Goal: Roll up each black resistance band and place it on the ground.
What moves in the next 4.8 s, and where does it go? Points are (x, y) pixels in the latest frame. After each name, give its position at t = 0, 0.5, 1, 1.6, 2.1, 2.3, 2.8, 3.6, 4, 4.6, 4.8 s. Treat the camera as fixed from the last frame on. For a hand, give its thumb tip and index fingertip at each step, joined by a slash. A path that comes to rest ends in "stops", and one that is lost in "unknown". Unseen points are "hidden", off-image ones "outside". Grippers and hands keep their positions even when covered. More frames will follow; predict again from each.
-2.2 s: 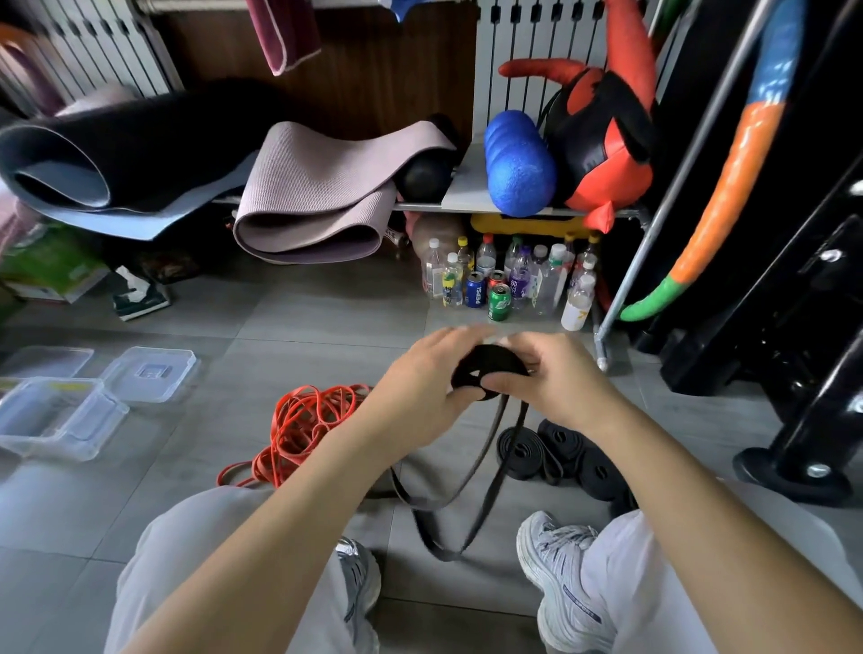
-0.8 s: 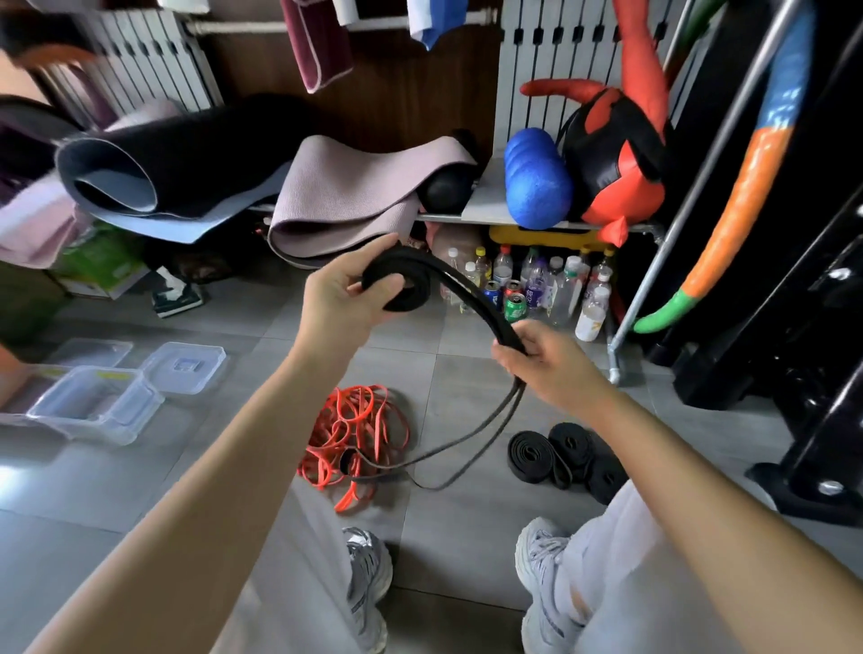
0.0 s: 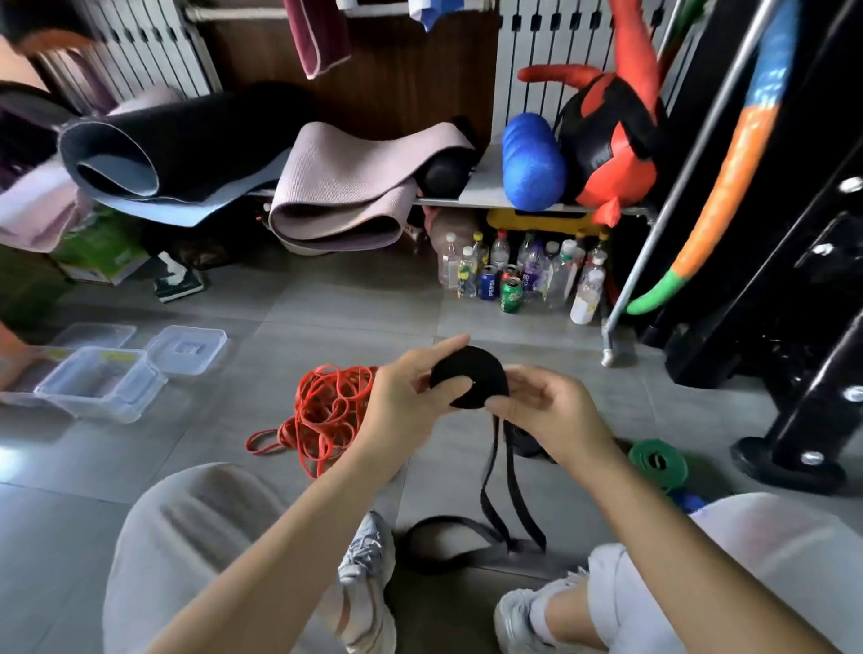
black resistance band: (471, 376) (494, 446) (497, 414) (489, 411) (497, 395) (502, 395) (504, 403) (514, 383) (511, 349) (505, 331) (505, 326)
left hand: (463, 380)/(467, 332) (490, 447)/(509, 414) (486, 425)/(484, 387) (476, 412)/(490, 374) (481, 402)/(474, 362) (490, 413)/(474, 376) (485, 403)/(520, 360) (481, 375)/(521, 339) (491, 368)/(490, 317) (486, 342)/(503, 279) (492, 340)/(471, 286)
right hand: (484, 403)/(483, 376) (495, 456)/(491, 432) (509, 440)/(506, 410) (507, 433)/(509, 402) (513, 418)/(517, 390) (517, 424)/(520, 398) (512, 419)/(514, 385) (516, 410)/(519, 361) (530, 379)/(532, 342) (526, 382)/(525, 342) (530, 368)/(534, 330)

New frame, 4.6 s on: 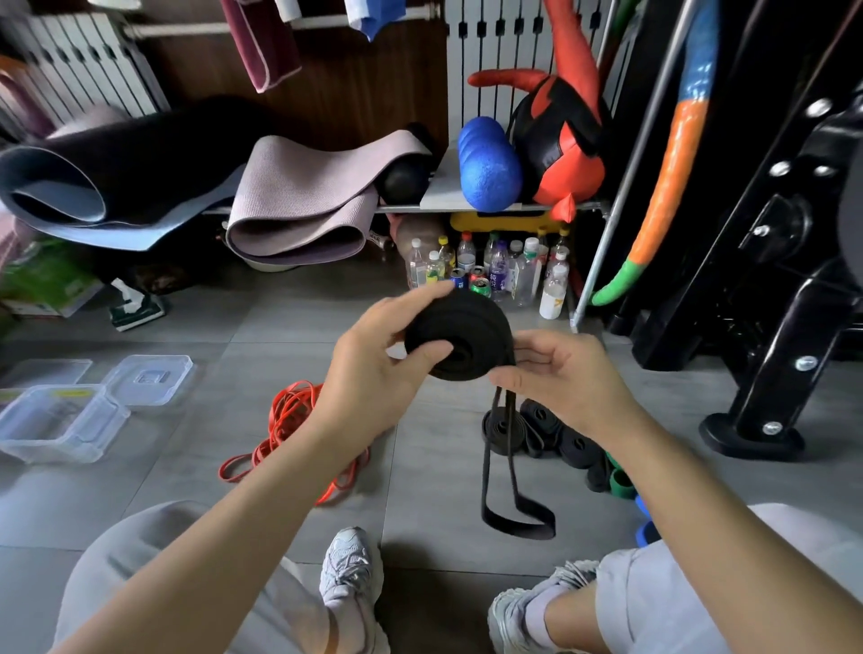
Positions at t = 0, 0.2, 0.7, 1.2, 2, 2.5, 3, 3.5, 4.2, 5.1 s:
black resistance band: (461, 333) (460, 328) (462, 376) (475, 386) (468, 378) (473, 346) (476, 391) (469, 331) (470, 381) (474, 382)
left hand: (444, 345)/(452, 282) (449, 343)/(423, 290) (455, 362)/(475, 324) (469, 391)/(476, 361) (464, 385)/(474, 310) (445, 343)/(455, 287) (466, 398)/(498, 322) (452, 334)/(446, 269) (469, 374)/(505, 322) (464, 380)/(504, 310)
right hand: (486, 382)/(482, 342) (488, 367)/(489, 330) (477, 390)/(466, 355) (484, 394)/(469, 358) (487, 390)/(484, 353) (506, 373)/(501, 335) (482, 395)/(476, 362) (510, 368)/(500, 331) (481, 376)/(471, 341) (485, 367)/(481, 330)

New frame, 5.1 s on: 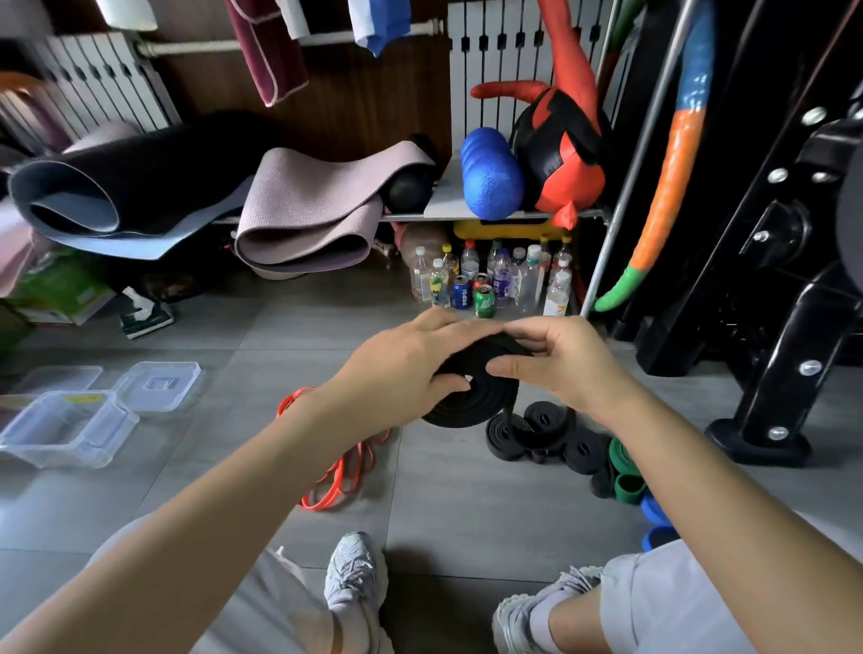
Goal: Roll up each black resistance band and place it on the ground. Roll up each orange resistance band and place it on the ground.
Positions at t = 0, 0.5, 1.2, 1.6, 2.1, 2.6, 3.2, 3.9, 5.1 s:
black resistance band: (475, 382) (441, 338) (463, 320) (464, 320) (463, 403) (458, 445) (467, 445) stops
orange resistance band: hidden hidden hidden hidden (315, 434) (315, 434) (315, 434) (312, 437) (323, 340)
left hand: (465, 381)/(503, 313) (426, 342)/(430, 276) (452, 318)/(441, 264) (455, 317)/(453, 271) (444, 404)/(448, 391) (444, 443)/(453, 431) (450, 450)/(446, 442) (322, 464)/(314, 464) (210, 309)/(217, 291)
right hand: (485, 368)/(481, 332) (513, 341)/(527, 330) (476, 319)/(500, 291) (483, 306)/(487, 305) (483, 403)/(496, 413) (472, 450)/(480, 452) (472, 455)/(476, 449) (424, 459)/(428, 454) (333, 347)/(327, 354)

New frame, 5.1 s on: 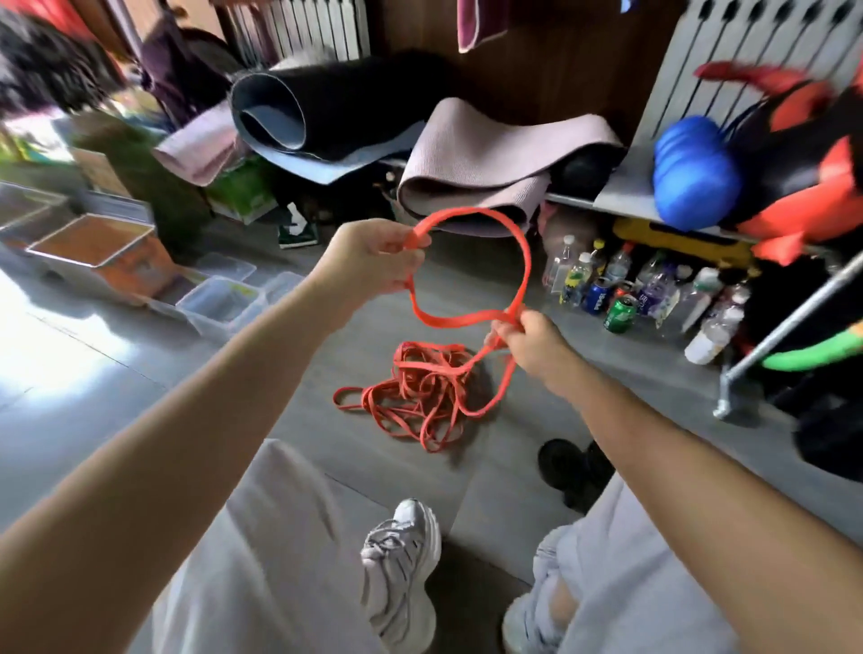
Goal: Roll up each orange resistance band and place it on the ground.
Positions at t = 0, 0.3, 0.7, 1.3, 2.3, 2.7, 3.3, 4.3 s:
orange resistance band: (485, 313) (519, 233) (531, 308) (526, 441) (536, 476) (540, 472) (534, 485) (534, 475)
left hand: (417, 258)/(427, 241) (439, 269)/(447, 253) (479, 313)/(489, 309) (530, 444)/(552, 439) (525, 497)/(533, 485) (546, 487)/(546, 470) (525, 497)/(541, 488) (530, 485)/(545, 449)
right hand: (497, 325)/(492, 331) (548, 213)/(546, 215) (550, 287)/(546, 294) (535, 469)/(528, 448) (544, 489)/(548, 473) (545, 506)/(544, 482) (533, 503)/(528, 483) (538, 488)/(531, 479)

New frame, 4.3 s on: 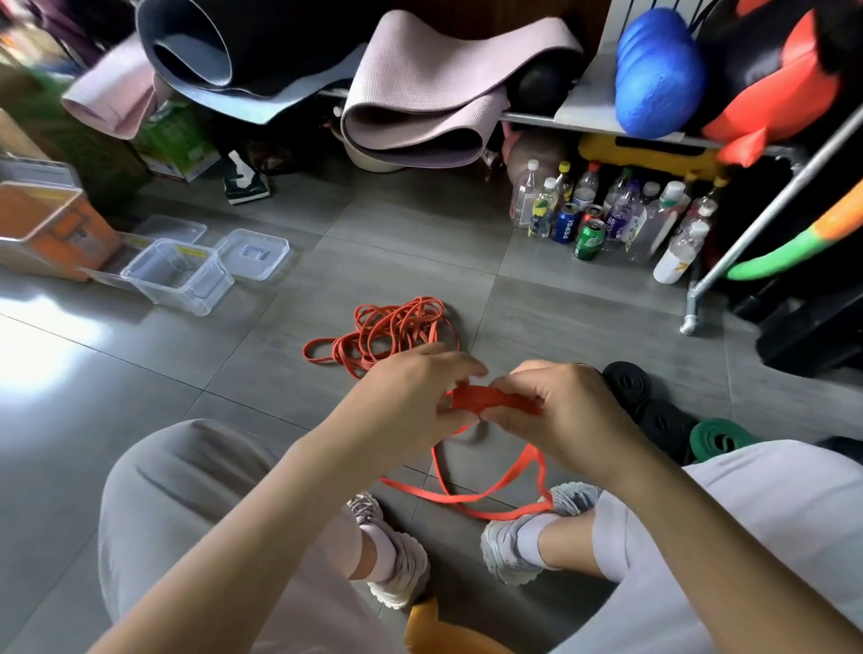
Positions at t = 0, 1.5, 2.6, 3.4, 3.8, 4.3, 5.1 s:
orange resistance band: (485, 399) (489, 379) (492, 347) (500, 331) (514, 328) (505, 308) (491, 302)
left hand: (475, 407)/(489, 370) (490, 401)/(485, 358) (487, 350)/(498, 332) (490, 328)/(505, 319) (510, 343)/(498, 306) (493, 311)/(491, 280) (484, 307)/(482, 270)
right hand: (480, 409)/(475, 401) (491, 392)/(483, 378) (503, 381)/(495, 352) (502, 367)/(504, 341) (514, 350)/(512, 321) (515, 346)/(509, 309) (513, 345)/(510, 307)

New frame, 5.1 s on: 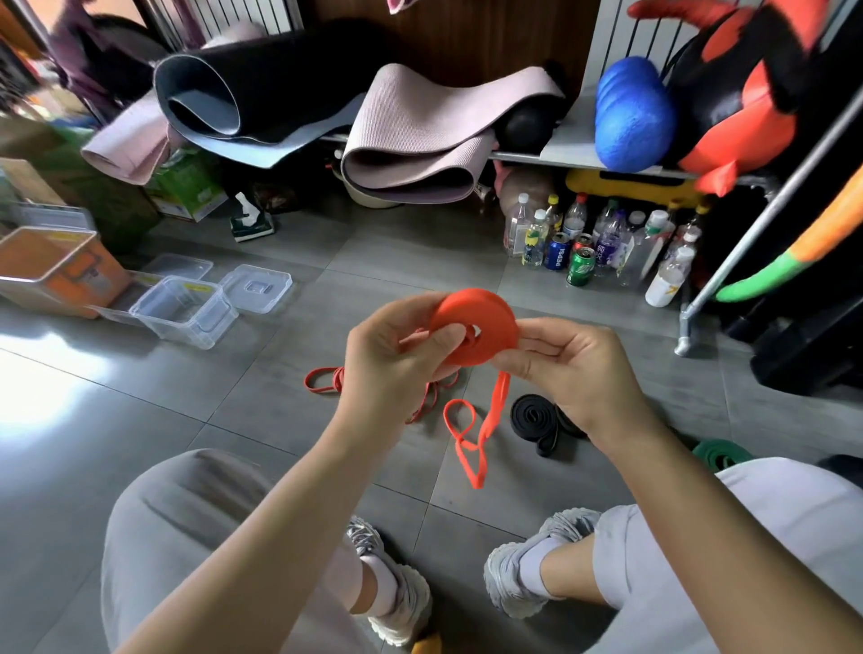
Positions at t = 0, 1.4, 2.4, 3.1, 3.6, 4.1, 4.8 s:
orange resistance band: (475, 328) (500, 269) (505, 250) (508, 314) (501, 289) (509, 264) (505, 305)
left hand: (469, 333)/(464, 299) (483, 272)/(502, 235) (501, 261)/(491, 208) (500, 304)/(510, 292) (489, 289)/(501, 262) (499, 269)/(490, 249) (492, 296)/(505, 282)
right hand: (496, 367)/(492, 332) (505, 274)/(505, 251) (523, 284)/(522, 265) (518, 319)/(509, 300) (527, 295)/(523, 274) (531, 285)/(529, 264) (515, 311)/(513, 285)

